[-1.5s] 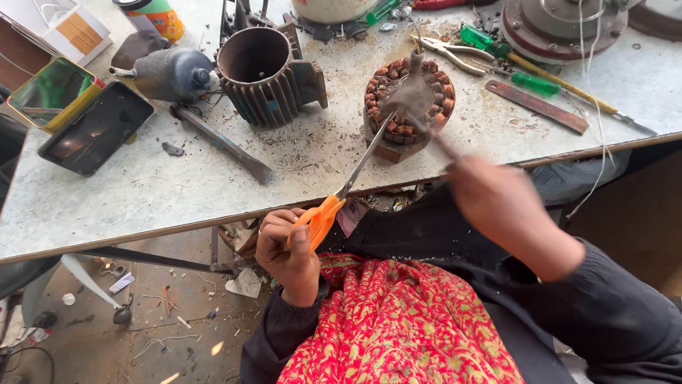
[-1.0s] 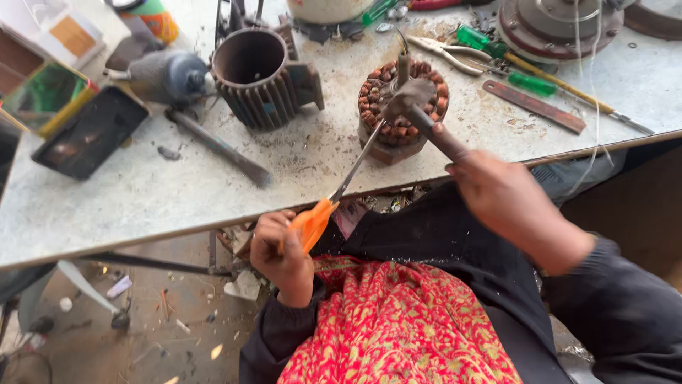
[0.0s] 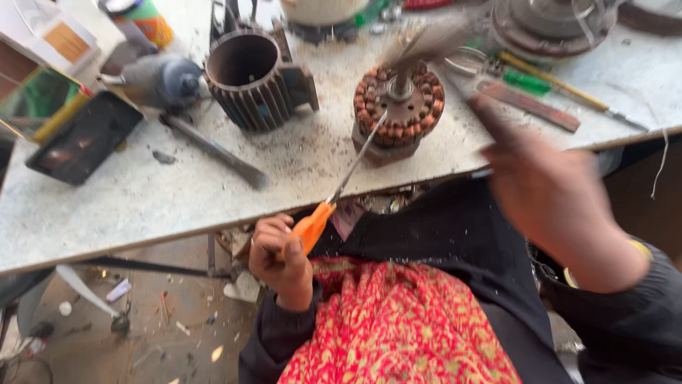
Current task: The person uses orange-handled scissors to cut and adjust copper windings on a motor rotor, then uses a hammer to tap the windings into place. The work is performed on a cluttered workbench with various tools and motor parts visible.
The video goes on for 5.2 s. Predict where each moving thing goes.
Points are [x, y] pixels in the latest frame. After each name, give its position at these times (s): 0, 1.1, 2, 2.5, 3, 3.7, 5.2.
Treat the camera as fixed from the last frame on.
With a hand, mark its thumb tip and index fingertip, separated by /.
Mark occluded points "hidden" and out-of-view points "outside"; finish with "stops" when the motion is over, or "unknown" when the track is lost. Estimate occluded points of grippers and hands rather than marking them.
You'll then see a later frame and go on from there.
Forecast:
claw hammer: [485, 112] [430, 144] [427, 140] [432, 137] [431, 135] [573, 126] [620, 147]
left hand: [295, 236]/[286, 248] [302, 239]/[305, 242] [283, 245]/[291, 220] [291, 239]/[297, 222] [292, 245]/[299, 204] [290, 248]/[294, 222] [304, 257]/[307, 232]
right hand: [495, 169]/[494, 116] [439, 176]/[431, 131] [434, 174]/[429, 130] [436, 172]/[435, 127] [437, 172]/[436, 127] [545, 154]/[553, 134] [521, 156]/[544, 102]

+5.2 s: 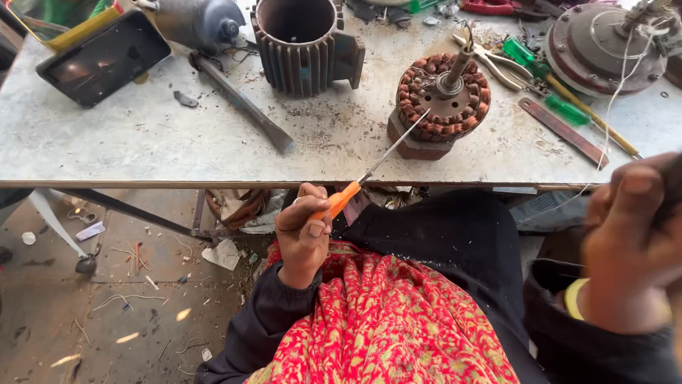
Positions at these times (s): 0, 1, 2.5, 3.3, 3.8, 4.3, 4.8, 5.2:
orange-handled scissors: [363, 179] [363, 178] [392, 191] [383, 194] [394, 197] [383, 193] [355, 174] [367, 178]
claw hammer: [671, 183] hidden [477, 158] [521, 160] [525, 141] [534, 170] stops
left hand: [318, 229]/[326, 204] [325, 210]/[335, 189] [382, 249]/[414, 231] [358, 235]/[359, 204] [363, 232]/[357, 207] [338, 223]/[344, 210] [310, 228]/[311, 206] [327, 234]/[330, 210]
right hand: [563, 174]/[605, 124] [510, 174]/[525, 129] [470, 187]/[485, 144] [501, 193]/[530, 155] [523, 165]/[522, 136] [487, 112]/[497, 79] [449, 146]/[474, 104] [447, 145]/[468, 117]

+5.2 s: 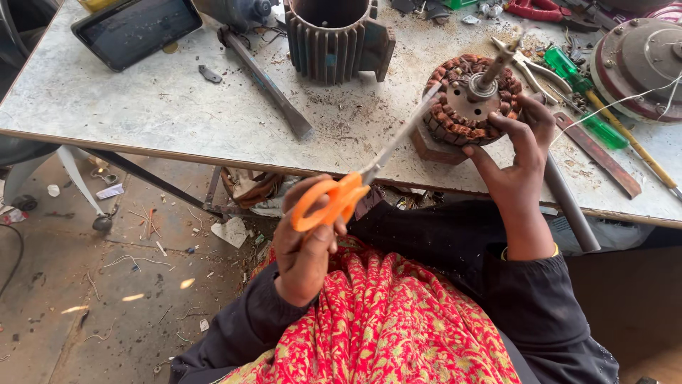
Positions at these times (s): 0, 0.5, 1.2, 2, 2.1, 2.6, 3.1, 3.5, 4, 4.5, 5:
orange-handled scissors: [369, 173] [383, 186] [397, 200] [360, 180] [367, 181] [378, 187] [385, 197] [376, 197] [390, 171] [388, 177] [380, 177]
copper-wound motor rotor with shaft: [473, 99] [473, 95] [472, 93] [465, 95] [467, 92] [469, 93] [467, 95] [463, 101] [484, 90] [458, 94] [466, 98]
left hand: [320, 225]/[325, 202] [340, 239]/[351, 219] [384, 264]/[403, 271] [318, 209]/[313, 203] [321, 213]/[316, 203] [346, 231]/[345, 229] [380, 263]/[367, 255] [359, 262]/[352, 240] [373, 238]/[368, 212] [398, 255]/[392, 212] [370, 244]/[371, 220]
right hand: [463, 147]/[490, 120] [462, 147]/[489, 122] [461, 145]/[485, 122] [463, 144]/[485, 122] [464, 141]/[486, 118] [475, 106]/[514, 60] [455, 68]/[453, 58] [459, 71]/[453, 61] [478, 59]/[471, 52] [461, 57]/[471, 63] [466, 61]/[474, 59]

